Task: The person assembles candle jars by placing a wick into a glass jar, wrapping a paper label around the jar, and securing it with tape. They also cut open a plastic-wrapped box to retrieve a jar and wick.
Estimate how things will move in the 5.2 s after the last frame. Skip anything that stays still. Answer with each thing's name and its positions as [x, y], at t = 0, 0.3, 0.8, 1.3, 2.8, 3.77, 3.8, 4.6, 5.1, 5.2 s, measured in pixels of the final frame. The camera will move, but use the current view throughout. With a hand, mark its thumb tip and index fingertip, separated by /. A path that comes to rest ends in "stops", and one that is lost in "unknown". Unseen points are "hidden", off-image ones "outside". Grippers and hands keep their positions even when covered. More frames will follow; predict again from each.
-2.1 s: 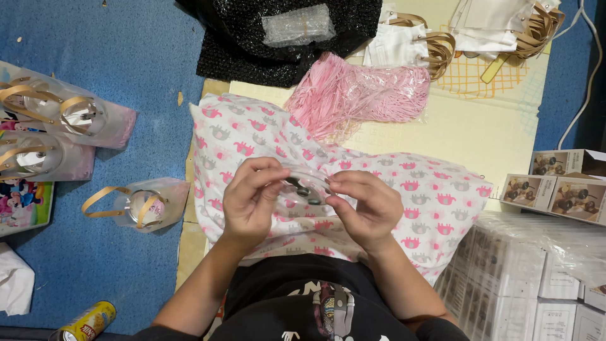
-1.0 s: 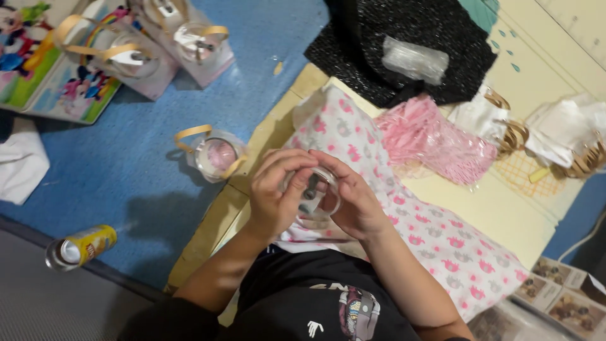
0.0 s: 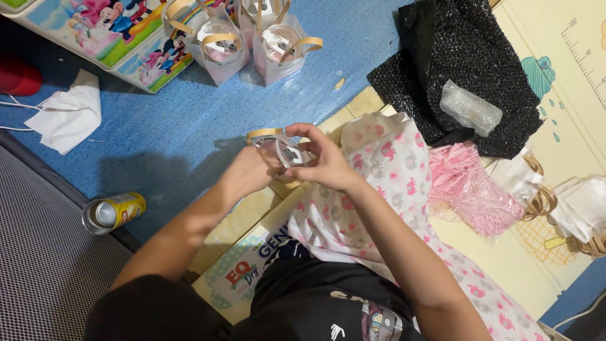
clear round jar lid with black tab: [292, 153] [294, 150] [282, 157] [267, 162] stops
clear straw: hidden hidden [227, 162] [245, 163] [265, 160] hidden hidden hidden hidden hidden
left hand: [287, 171]/[284, 167] [285, 170]/[273, 167] [213, 161]/[207, 153] [244, 164]/[235, 159] [266, 163]/[262, 154] [264, 167]/[266, 160] [264, 168]/[266, 160] [257, 166]/[258, 153] stops
right hand: [293, 174]/[288, 132] [295, 170]/[292, 129] [283, 182]/[276, 128] [270, 188]/[255, 134] [270, 183]/[272, 127] [296, 169]/[284, 163] [297, 170]/[283, 162] [292, 186]/[289, 184] [290, 185]/[284, 179] [289, 186]/[284, 179]

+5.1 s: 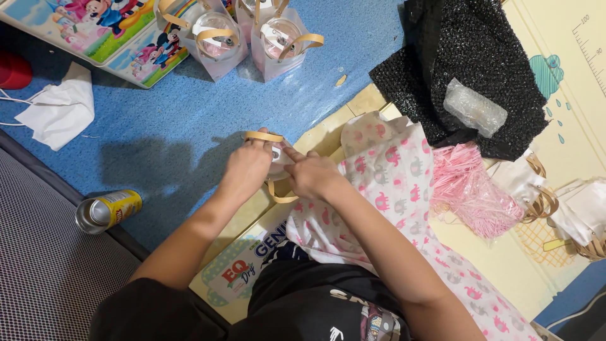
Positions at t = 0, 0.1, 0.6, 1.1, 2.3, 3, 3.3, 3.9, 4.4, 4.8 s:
clear round jar lid with black tab: [276, 155] [275, 155] [274, 155] [267, 155] [216, 121] [282, 173] [283, 176] stops
frosted gift bag with glass jar and tan handles: [275, 163] [275, 163] [275, 163] [264, 161] [211, 126] [280, 179] [284, 181] stops
left hand: [260, 156]/[263, 143] [261, 155]/[263, 144] [265, 175]/[264, 141] [274, 193]/[236, 144] [229, 144]/[190, 123] [275, 197]/[256, 162] [270, 166]/[278, 152] [263, 162]/[262, 162] [269, 159]/[268, 156] [264, 161]/[261, 157]
right hand: [293, 180]/[287, 172] [292, 180]/[287, 173] [284, 185]/[293, 171] [288, 175]/[277, 157] [277, 171]/[269, 155] [298, 173]/[295, 156] [302, 175]/[289, 154] [299, 170]/[285, 155] stops

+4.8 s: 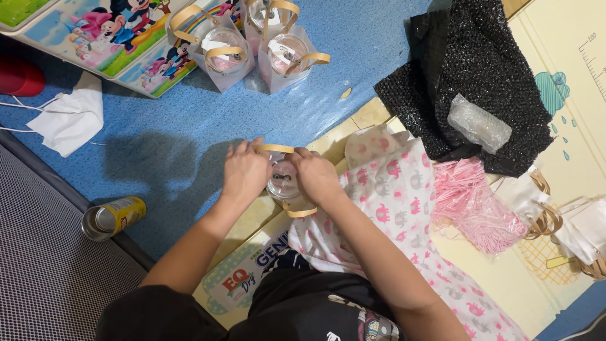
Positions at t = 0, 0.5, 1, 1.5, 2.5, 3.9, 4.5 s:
clear round jar lid with black tab: [283, 178] [284, 177] [284, 177] [286, 175] [215, 132] [254, 104] hidden
frosted gift bag with glass jar and tan handles: [285, 182] [286, 181] [286, 181] [287, 178] [215, 131] [257, 109] hidden
left hand: [266, 162]/[264, 158] [268, 165]/[275, 158] [269, 167]/[266, 161] [281, 189]/[277, 154] [237, 149]/[179, 118] [453, 244]/[466, 231] outside
right hand: [301, 170]/[288, 158] [302, 171]/[288, 158] [302, 171]/[289, 157] [303, 170]/[293, 155] [284, 164]/[274, 148] [456, 244]/[456, 236] outside

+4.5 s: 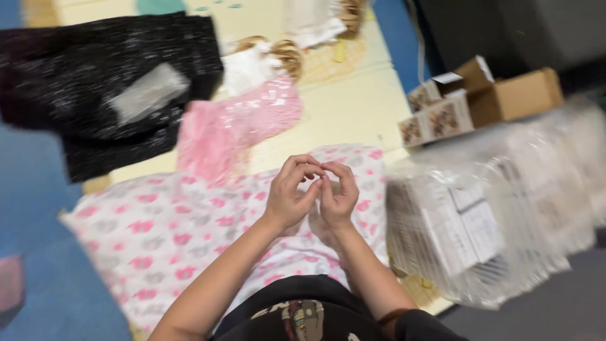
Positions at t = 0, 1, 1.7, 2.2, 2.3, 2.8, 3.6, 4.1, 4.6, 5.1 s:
black bubble wrap: [112, 87] [112, 87] [112, 87] [112, 87] [112, 87] [69, 115] [88, 114] [78, 111] [80, 117] [73, 120]
bag of pink shredded paper: [235, 128] [235, 128] [235, 128] [235, 128] [235, 128] [235, 128] [224, 139] [213, 137] [220, 139] [220, 139]
clear plastic air-column wrap around boxes: [492, 208] [465, 180] [446, 192] [453, 194] stops
left hand: [320, 182]/[320, 174] [419, 209]/[430, 190] [385, 195]/[388, 186] [326, 157]/[332, 146] [301, 143]/[302, 136] [159, 139]/[148, 131] [170, 142]/[152, 131] [155, 144]/[143, 130] [176, 120]/[171, 113] [148, 114]/[141, 106]
right hand: [325, 176]/[326, 166] [411, 183]/[424, 165] [386, 207]/[394, 188] [334, 164]/[337, 151] [311, 158]/[309, 145] [217, 185]/[212, 177] [233, 165]/[221, 159] [214, 130]/[210, 119] [205, 128]/[198, 119] [210, 124]/[208, 117]

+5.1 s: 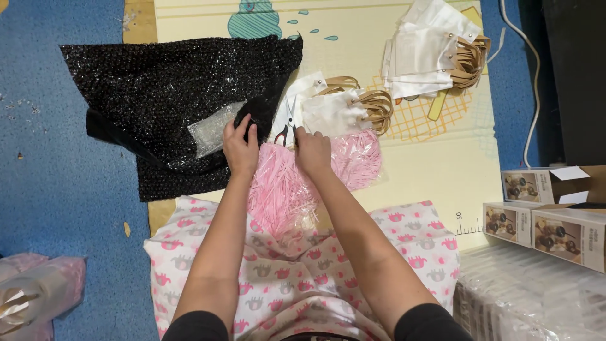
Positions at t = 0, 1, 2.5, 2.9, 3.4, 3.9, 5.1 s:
black bubble wrap: [185, 106] [200, 105] [200, 105] [200, 105] [200, 105] [200, 105] hidden
black and red scissors: [289, 125] [422, 245] outside outside outside outside outside
clear plastic air-column wrap around boxes: [535, 296] [535, 296] [517, 270] [518, 272] [518, 273] [514, 271] [511, 265]
left hand: [252, 125]/[248, 116] [422, 246]/[432, 248] outside outside outside outside outside
right hand: [299, 144]/[299, 137] [401, 261]/[405, 244] outside outside outside outside outside

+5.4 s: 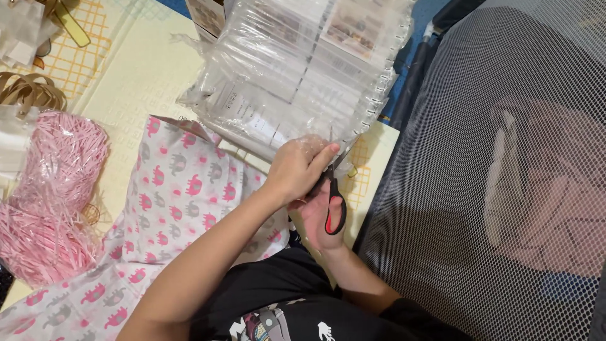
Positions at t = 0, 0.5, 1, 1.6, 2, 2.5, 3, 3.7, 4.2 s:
black and red scissors: [331, 178] [331, 172] [332, 162] [336, 159] [343, 152] [347, 152] [354, 148] [351, 145] [334, 155]
clear plastic air-column wrap around boxes: [298, 83] [290, 80] [286, 81] [288, 80] [291, 83] [287, 81] [287, 90] [280, 91] [306, 71]
left hand: [336, 148]/[324, 158] [324, 146]/[313, 159] [326, 153]/[316, 167] [324, 161]/[308, 176] [311, 170]/[300, 185] [303, 172]/[300, 192] [298, 175]/[284, 193] [271, 186]/[255, 204] [317, 124]/[361, 85]
right hand: [341, 201]/[310, 168] [346, 183]/[302, 169] [351, 174]/[301, 146] [348, 175]/[304, 153] [356, 171]/[318, 156] [364, 169]/[320, 150] [373, 164]/[322, 135] [378, 166]/[335, 165] [344, 166]/[311, 148]

